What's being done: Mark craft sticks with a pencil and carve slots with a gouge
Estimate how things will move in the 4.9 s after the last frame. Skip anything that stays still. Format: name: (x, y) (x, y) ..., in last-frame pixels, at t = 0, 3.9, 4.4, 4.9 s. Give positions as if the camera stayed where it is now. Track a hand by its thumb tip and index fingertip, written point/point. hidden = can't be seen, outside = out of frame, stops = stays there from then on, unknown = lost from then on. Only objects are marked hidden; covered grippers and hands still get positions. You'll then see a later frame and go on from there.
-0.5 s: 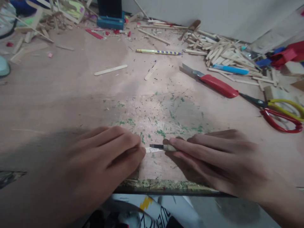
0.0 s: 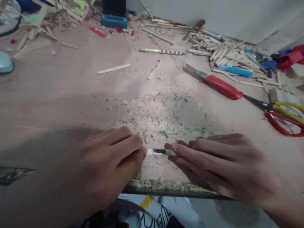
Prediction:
wooden-handled carving gouge: (171, 152) (166, 144) stops
left hand: (138, 160)/(142, 158) (145, 192)/(153, 163) (145, 191)/(155, 161) (145, 189)/(152, 161)
right hand: (179, 158)/(170, 146) (176, 153)/(169, 144) unknown

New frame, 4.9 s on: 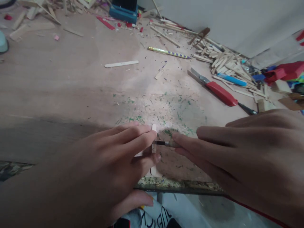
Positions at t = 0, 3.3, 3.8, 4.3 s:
wooden-handled carving gouge: (174, 144) hidden hidden (202, 60)

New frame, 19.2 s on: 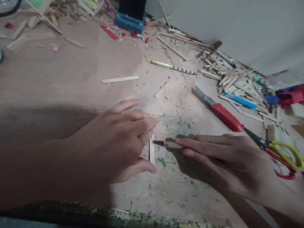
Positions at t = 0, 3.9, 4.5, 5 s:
wooden-handled carving gouge: (175, 146) (175, 141) (169, 143) (176, 140)
right hand: (186, 152)/(172, 143) (179, 144)/(165, 141) (175, 149)/(163, 140) (186, 150)/(170, 141)

